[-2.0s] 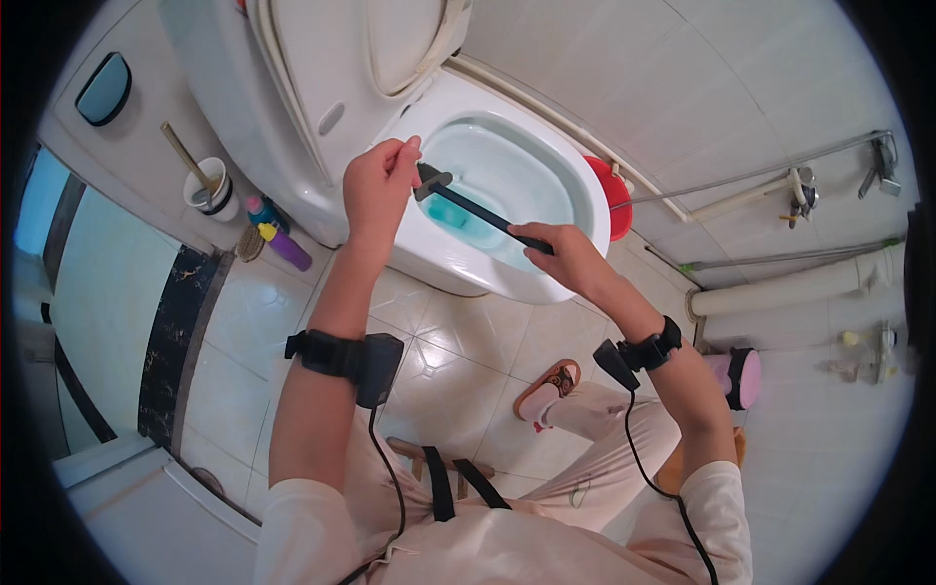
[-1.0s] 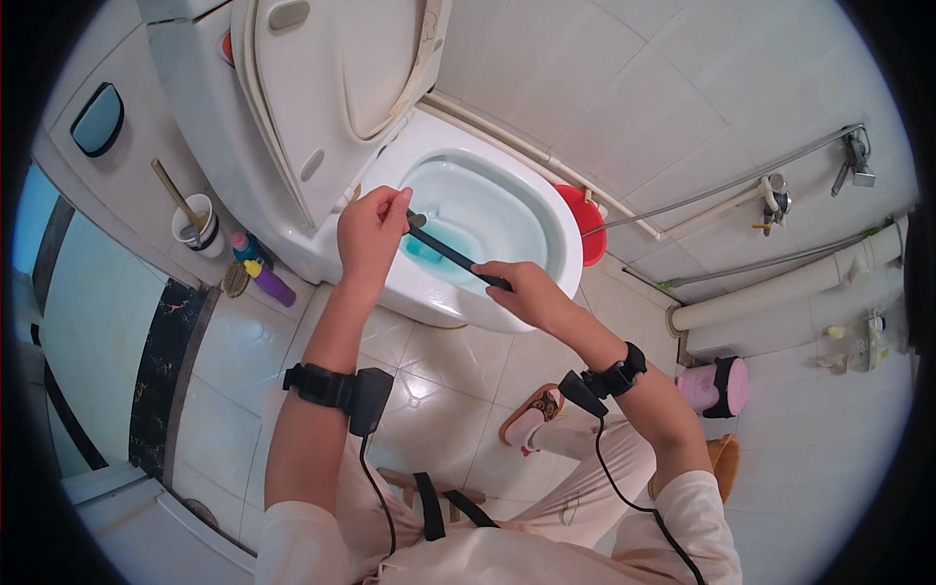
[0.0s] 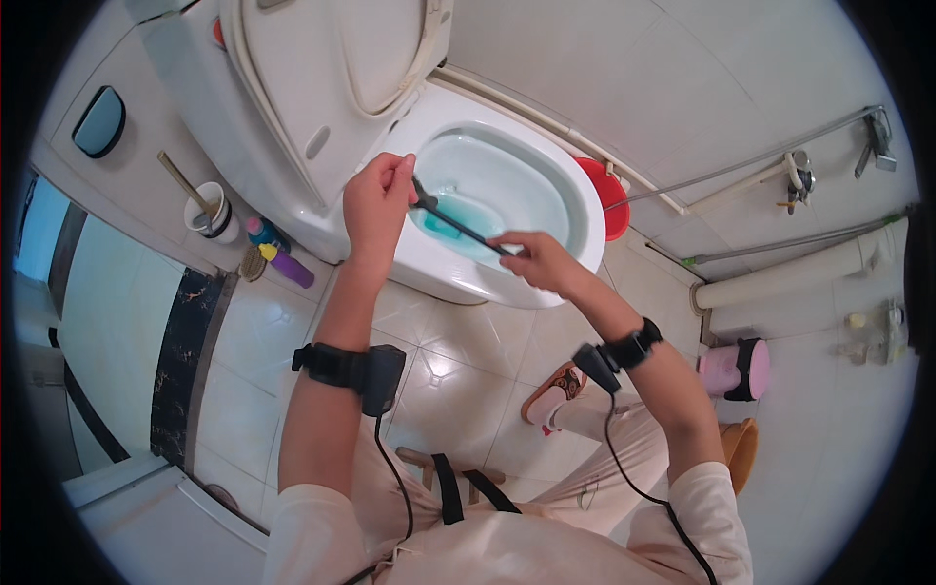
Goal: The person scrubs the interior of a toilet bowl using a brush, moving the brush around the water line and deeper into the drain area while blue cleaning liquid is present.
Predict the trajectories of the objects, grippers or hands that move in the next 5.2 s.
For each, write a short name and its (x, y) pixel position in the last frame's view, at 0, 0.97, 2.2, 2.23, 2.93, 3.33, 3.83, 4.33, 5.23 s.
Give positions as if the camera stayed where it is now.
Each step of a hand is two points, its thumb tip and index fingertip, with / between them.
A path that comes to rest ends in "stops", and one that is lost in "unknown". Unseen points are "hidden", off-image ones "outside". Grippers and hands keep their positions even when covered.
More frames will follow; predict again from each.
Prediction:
black long-handled toilet brush: (462, 230) (475, 247) (566, 209) (560, 207) (575, 204) (568, 210) (502, 179) (579, 219) (565, 267)
left hand: (411, 159)/(410, 179) (404, 161)/(405, 175) (409, 165)/(409, 177) (411, 165)/(409, 178) (421, 167)/(420, 185) (428, 166)/(426, 182) (424, 166)/(421, 181) (432, 177)/(428, 192) (451, 181)/(441, 194)
right hand: (501, 257)/(487, 239) (511, 259)/(495, 250) (593, 228)/(584, 220) (590, 225)/(582, 217) (607, 224)/(598, 218) (604, 225)/(597, 222) (548, 210)/(531, 193) (619, 231)/(611, 232) (612, 272)/(597, 268)

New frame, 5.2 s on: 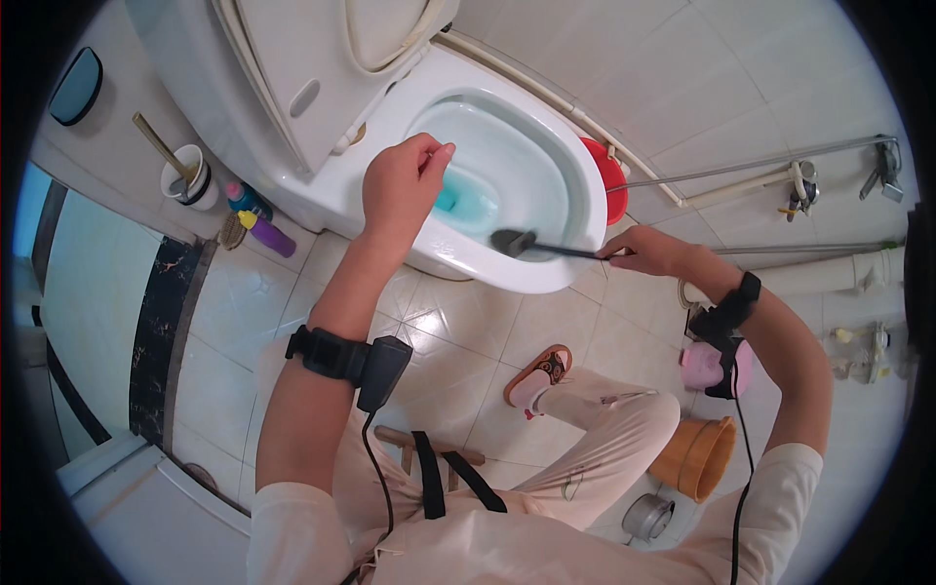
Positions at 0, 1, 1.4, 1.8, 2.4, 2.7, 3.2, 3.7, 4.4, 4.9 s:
black long-handled toilet brush: (563, 252) (549, 215) (538, 191) (539, 206) (512, 221) (492, 215) (481, 201) (479, 200) (471, 217) (468, 217)
left hand: (451, 152)/(438, 165) (445, 153)/(434, 164) (446, 156)/(436, 170) (422, 162)/(415, 173) (414, 157)/(407, 170) (413, 149)/(409, 161) (423, 142)/(419, 153) (423, 135)/(420, 147) (409, 131)/(407, 144) (406, 132)/(404, 146)
right hand: (612, 261)/(596, 256) (597, 228)/(588, 227) (582, 205)/(581, 203) (581, 216)/(573, 208) (560, 225)/(551, 231) (533, 227)/(521, 231) (504, 209)/(492, 212) (496, 207)/(485, 209) (505, 238)/(485, 236) (501, 233)/(481, 229)

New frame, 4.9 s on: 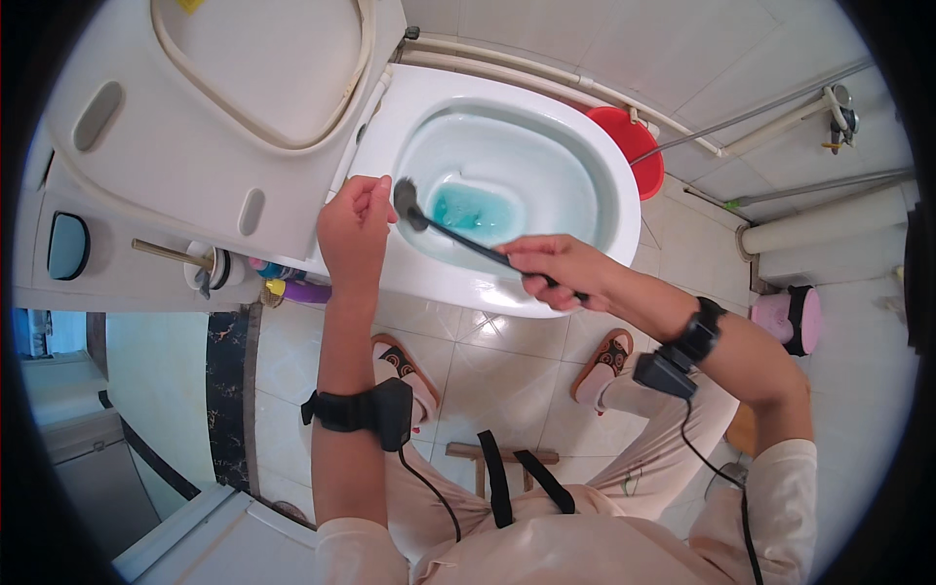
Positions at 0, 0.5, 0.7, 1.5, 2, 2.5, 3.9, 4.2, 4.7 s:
black long-handled toilet brush: (480, 250) (479, 230) (487, 210) (486, 161) (485, 159) (549, 249) (516, 181) (542, 195) (521, 201)
left hand: (386, 182)/(390, 195) (387, 181)/(392, 192) (405, 179)/(408, 191) (398, 179)/(401, 189) (396, 185)/(399, 198) (510, 242)/(503, 237) (494, 198)/(477, 225) (527, 202)/(505, 228) (506, 204)/(484, 226)
right hand: (517, 262)/(498, 258) (517, 245)/(498, 239) (516, 233)/(502, 224) (531, 193)/(516, 178) (529, 189)/(515, 172) (623, 269)/(591, 257) (687, 221)/(668, 208) (677, 201)/(657, 187) unknown

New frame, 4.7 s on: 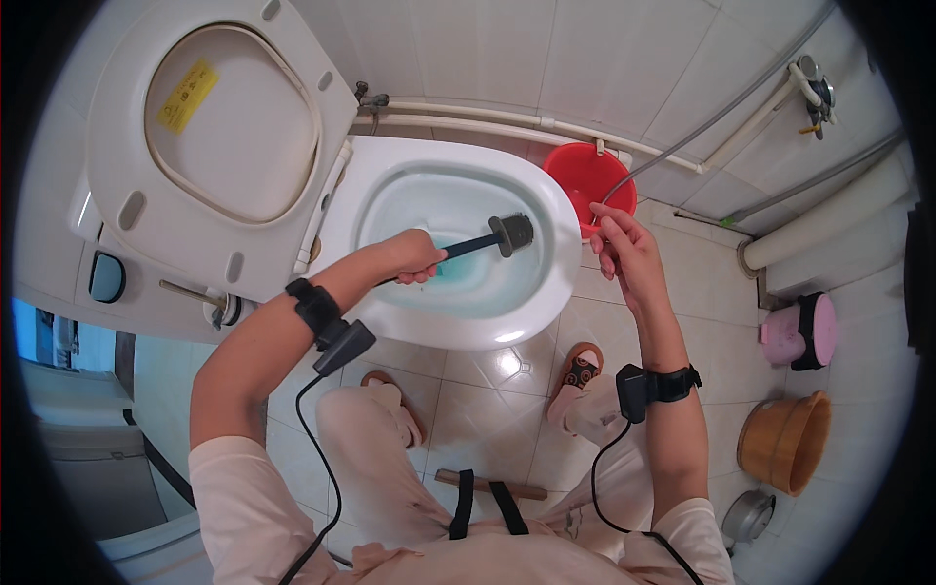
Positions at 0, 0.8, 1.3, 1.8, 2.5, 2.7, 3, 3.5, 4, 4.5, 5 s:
black long-handled toilet brush: (461, 249) (449, 228) (451, 228) (424, 240) (467, 291) (463, 279) (467, 309) (465, 284) (479, 238) (457, 227) (447, 242)
left hand: (448, 253)/(428, 274) (439, 235)/(428, 255) (442, 233)/(426, 254) (414, 244)/(393, 265) (441, 299)/(430, 300) (439, 291)/(425, 291) (449, 310)/(436, 314) (446, 292)/(433, 291) (473, 242)/(444, 249) (451, 227)/(436, 246) (440, 241)/(426, 260)

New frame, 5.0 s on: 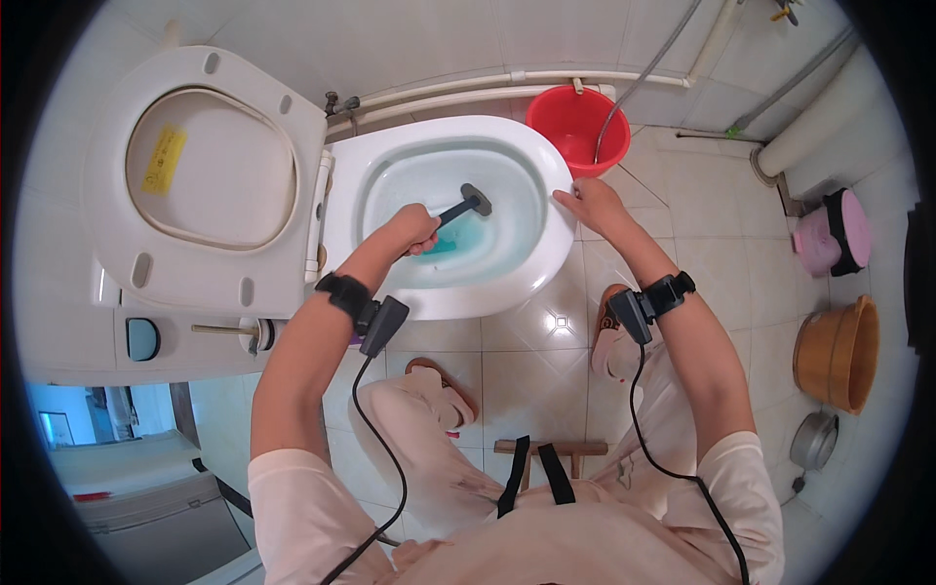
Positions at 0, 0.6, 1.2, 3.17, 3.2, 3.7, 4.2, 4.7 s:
black long-handled toilet brush: (446, 216) (473, 231) (462, 225) (493, 247) (490, 249) (492, 265) (463, 240) (483, 223)
left hand: (440, 217)/(430, 239) (467, 236)/(444, 249) (443, 240)/(434, 240) (484, 254)/(478, 279) (484, 256)/(480, 282) (490, 250)/(507, 255) (476, 229)/(491, 245) (503, 238)/(508, 217)
right hand: (555, 193)/(577, 197) (559, 195)/(581, 200) (554, 193)/(576, 197) (565, 191)/(581, 185) (567, 193)/(582, 183) (505, 277)/(471, 260) (451, 254)/(451, 239) (467, 230)/(469, 221)

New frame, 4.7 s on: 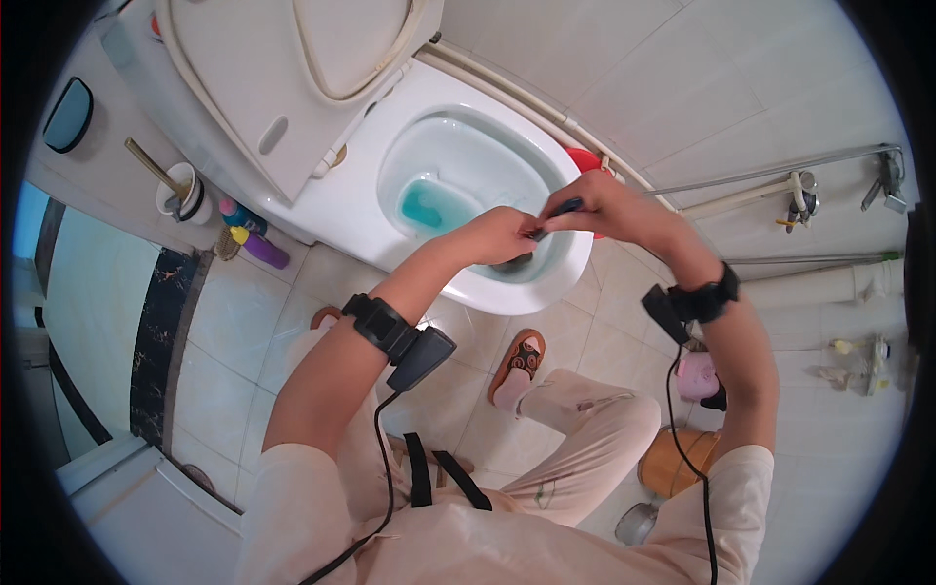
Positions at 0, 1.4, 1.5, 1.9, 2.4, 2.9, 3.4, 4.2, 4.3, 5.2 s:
black long-handled toilet brush: (540, 231) (537, 224) (522, 209) (525, 228) (570, 197) (547, 171) (535, 170) (534, 172) (564, 160) (504, 175)
left hand: (533, 250)/(541, 235) (498, 206)/(505, 196) (494, 203)/(502, 192) (458, 178)/(457, 167) (401, 153)/(396, 142) (549, 205)/(541, 206) (535, 207)/(527, 214) (423, 131)/(418, 117) (425, 131)/(420, 119) (415, 139)/(411, 128)
right hand: (554, 234)/(549, 226) (556, 231)/(545, 221) (544, 221)/(532, 211) (552, 254)/(550, 246) (604, 154)/(600, 157) (539, 119)/(545, 126) (510, 102)/(503, 113) (519, 99)/(516, 116) (544, 89)/(545, 107) (530, 81)/(519, 90)

